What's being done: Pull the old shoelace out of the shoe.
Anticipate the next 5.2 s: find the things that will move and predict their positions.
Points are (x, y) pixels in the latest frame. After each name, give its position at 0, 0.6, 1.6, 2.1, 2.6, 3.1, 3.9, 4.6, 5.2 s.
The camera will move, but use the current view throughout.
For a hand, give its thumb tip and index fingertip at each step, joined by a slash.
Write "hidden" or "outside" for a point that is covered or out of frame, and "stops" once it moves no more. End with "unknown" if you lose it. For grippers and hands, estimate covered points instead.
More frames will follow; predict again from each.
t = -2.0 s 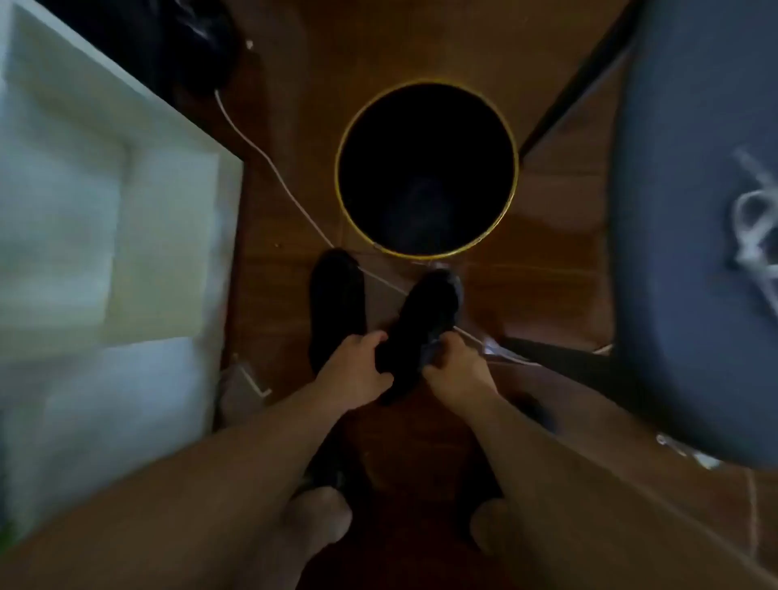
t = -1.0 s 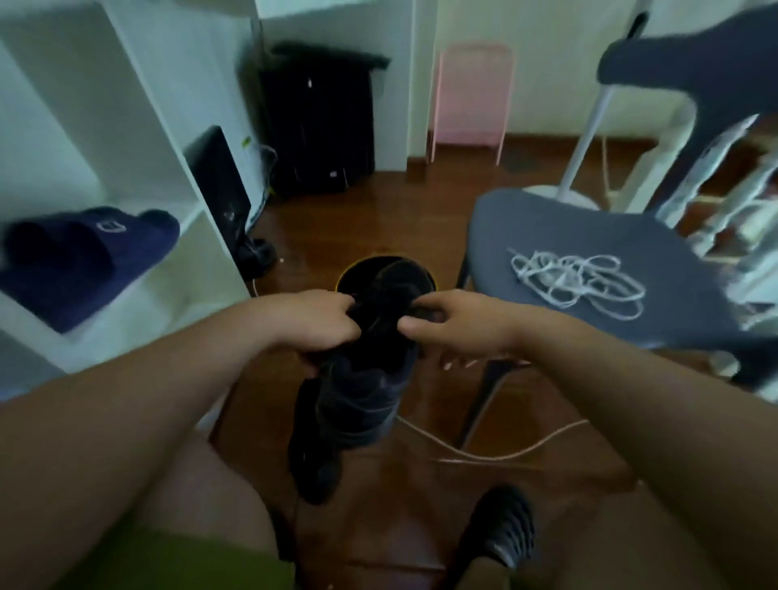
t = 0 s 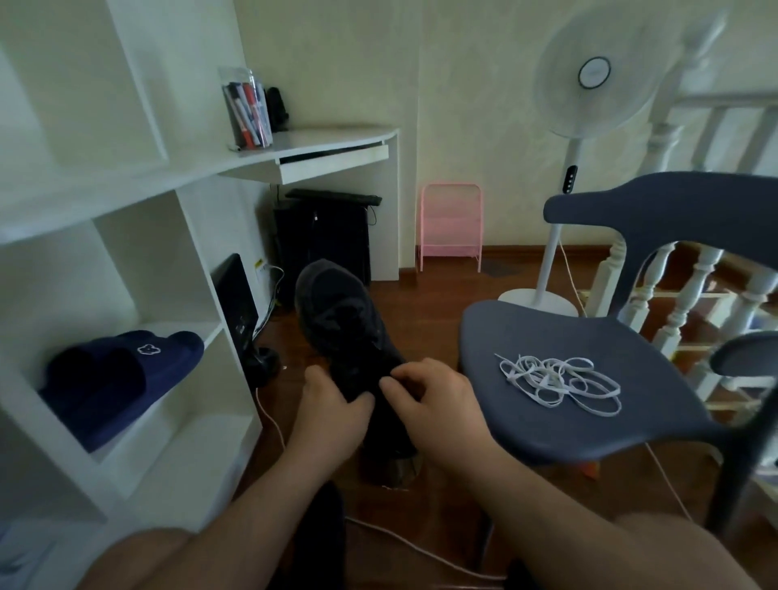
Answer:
black sneaker: (359, 347) (360, 369) (357, 371) (388, 392) (380, 405) (384, 405) (384, 369) (398, 356) (392, 411)
black shoelace: (365, 347) (374, 357) (362, 343) (405, 364) (437, 351) (477, 409) (389, 351) (357, 358) (383, 378)
left hand: (368, 387)/(336, 378) (348, 386)/(327, 380) (358, 392)/(330, 376) (385, 413)/(362, 397) (370, 418)/(355, 403) (364, 403)/(353, 396) (400, 384)/(381, 351) (312, 396)/(312, 401) (390, 391)/(387, 376)
right hand: (383, 379)/(385, 379) (407, 372)/(408, 386) (463, 356)/(495, 306) (433, 356)/(433, 358) (482, 317)/(468, 320) (517, 323)/(528, 357) (420, 376)/(435, 386) (437, 359)/(448, 379) (410, 385)/(422, 402)

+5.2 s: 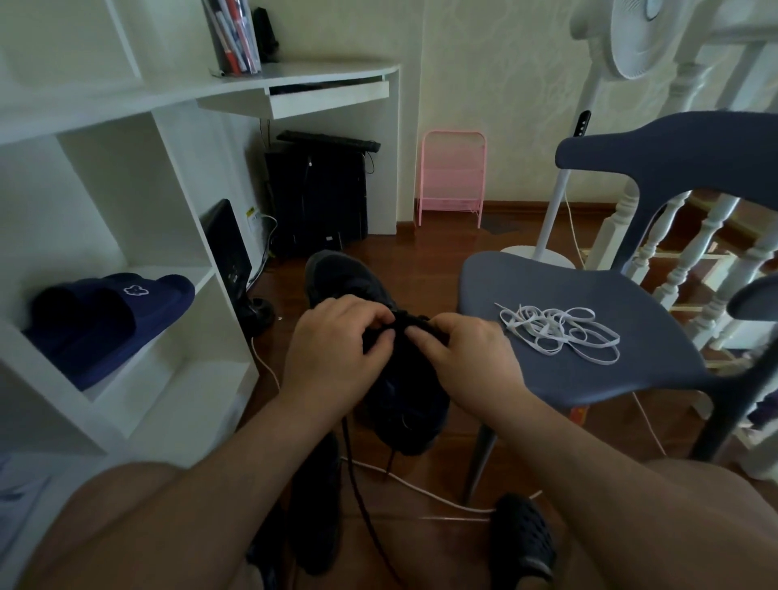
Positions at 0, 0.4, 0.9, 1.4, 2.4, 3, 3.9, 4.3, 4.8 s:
black sneaker: (391, 353) (388, 366) (391, 367) (393, 358) (389, 352) (389, 345) (390, 321) (383, 354) (399, 368)
black shoelace: (383, 319) (387, 320) (395, 321) (405, 314) (401, 315) (400, 308) (380, 284) (392, 307) (429, 322)
left hand: (390, 332)/(387, 317) (376, 317)/(379, 321) (394, 336)/(386, 321) (386, 323)/(387, 339) (389, 319)/(389, 331) (400, 327)/(401, 335) (371, 309)/(358, 320) (367, 308)/(362, 318) (375, 312)/(373, 322)
right hand: (411, 327)/(422, 344) (408, 334)/(420, 358) (407, 328)/(421, 352) (414, 322)/(419, 337) (409, 321)/(417, 334) (418, 313)/(426, 330) (435, 304)/(435, 317) (405, 330)/(404, 300) (467, 296)/(469, 312)

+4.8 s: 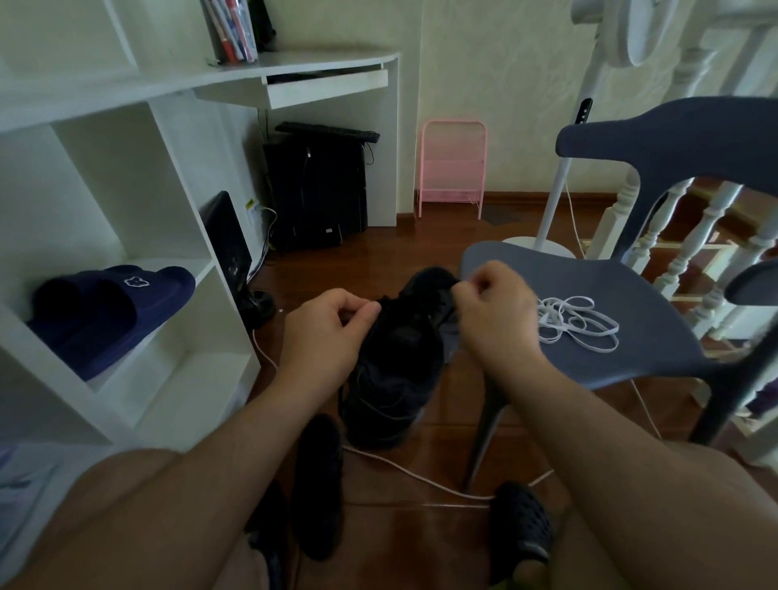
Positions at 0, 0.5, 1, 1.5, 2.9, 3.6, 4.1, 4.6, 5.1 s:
black sneaker: (399, 355) (387, 368) (390, 373) (392, 357) (402, 339) (393, 335) (389, 354) (389, 352) (398, 333)
black shoelace: (428, 310) (394, 301) (392, 312) (416, 306) (387, 308) (373, 292) (381, 310) (388, 309) (357, 303)
left hand: (374, 301)/(372, 310) (377, 304)/(376, 313) (386, 314)/(387, 323) (376, 303)/(374, 317) (372, 314)/(390, 304) (373, 295)/(369, 287) (381, 309)/(385, 313) (392, 307)/(395, 318) (326, 293)/(325, 311)
right hand: (466, 284)/(468, 300) (392, 328)/(389, 272) (405, 319)/(402, 315) (440, 314)/(432, 282) (428, 295)/(440, 307) (423, 296)/(424, 302) (406, 309)/(406, 310) (401, 311)/(406, 311) (430, 292)/(435, 295)

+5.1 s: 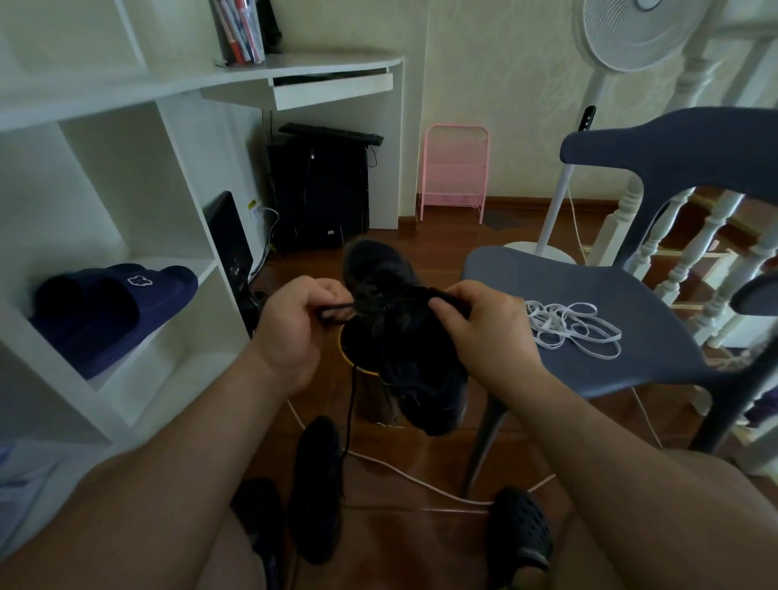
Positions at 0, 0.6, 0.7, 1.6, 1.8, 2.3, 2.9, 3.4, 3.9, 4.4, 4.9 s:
black sneaker: (404, 337) (398, 355) (399, 345) (404, 336) (402, 333) (400, 335) (392, 332) (391, 332) (393, 327) (397, 313) (398, 320)
black shoelace: (365, 307) (380, 319) (357, 337) (379, 327) (377, 327) (370, 335) (367, 320) (368, 338) (370, 314) (361, 289) (376, 314)
left hand: (334, 295)/(333, 314) (386, 320)/(393, 335) (362, 325)/(358, 336) (376, 290)/(388, 302) (366, 303)/(379, 290) (356, 300)/(369, 296) (353, 298)/(363, 296) (366, 297)/(369, 290) (360, 294)/(359, 317) (310, 267)/(318, 283) (371, 301)/(373, 294)
right hand: (436, 297)/(441, 299) (414, 311)/(420, 312) (424, 303)/(429, 304) (442, 295)/(439, 296) (439, 293)/(436, 294) (436, 296)/(432, 297) (429, 300)/(430, 298) (426, 303)/(444, 325) (431, 298)/(447, 320) (443, 290)/(454, 310) (436, 295)/(451, 316)

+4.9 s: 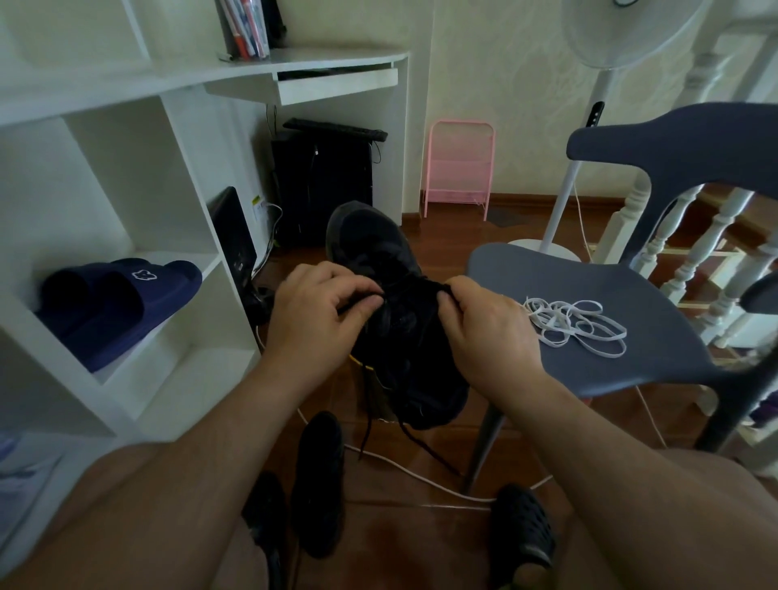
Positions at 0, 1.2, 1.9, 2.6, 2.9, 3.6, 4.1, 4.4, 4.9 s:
black sneaker: (401, 316) (401, 316) (406, 302) (409, 304) (399, 274) (393, 336) (408, 336) (402, 349) (412, 353)
black shoelace: (379, 310) (386, 300) (332, 286) (389, 286) (397, 245) (403, 287) (423, 290) (412, 301) (443, 290)
left hand: (375, 297)/(376, 289) (365, 289)/(374, 270) (283, 284)/(299, 282) (385, 311)/(365, 301) (334, 278)/(325, 284) (372, 292)/(365, 305) (378, 297)/(370, 311) (388, 306)/(381, 317) (393, 307)/(383, 322)
right hand: (440, 291)/(455, 312) (443, 294)/(453, 308) (457, 280)/(466, 299) (447, 286)/(458, 307) (462, 276)/(465, 299) (407, 306)/(412, 288) (455, 283)/(459, 294) (413, 310)/(414, 297) (462, 298)/(466, 292)

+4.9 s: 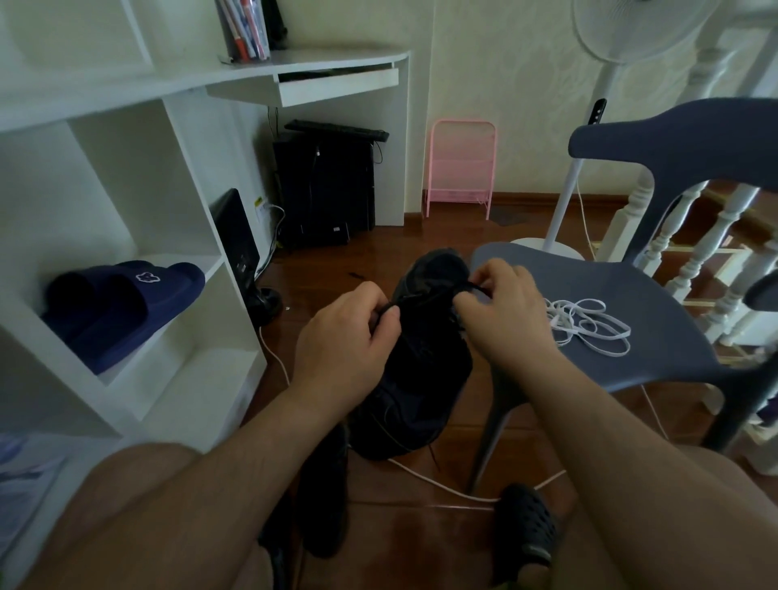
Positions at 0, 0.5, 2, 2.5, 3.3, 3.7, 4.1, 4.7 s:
black sneaker: (413, 353) (411, 351) (405, 320) (408, 313) (407, 305) (421, 341) (414, 341) (399, 330)
black shoelace: (444, 290) (437, 297) (436, 290) (429, 301) (429, 289) (453, 278) (455, 301) (425, 296)
left hand: (394, 307)/(384, 322) (386, 302)/(377, 317) (366, 289)/(360, 302) (366, 287)/(361, 298) (361, 283)/(356, 294) (382, 303)/(374, 314) (378, 302)/(369, 311) (374, 295)/(365, 304)
right hand: (463, 297)/(467, 291) (450, 288)/(459, 298) (457, 287)/(451, 301) (436, 299)/(437, 310) (434, 291)/(431, 297) (474, 269)/(468, 273) (470, 292)/(461, 283) (428, 322)/(428, 312)

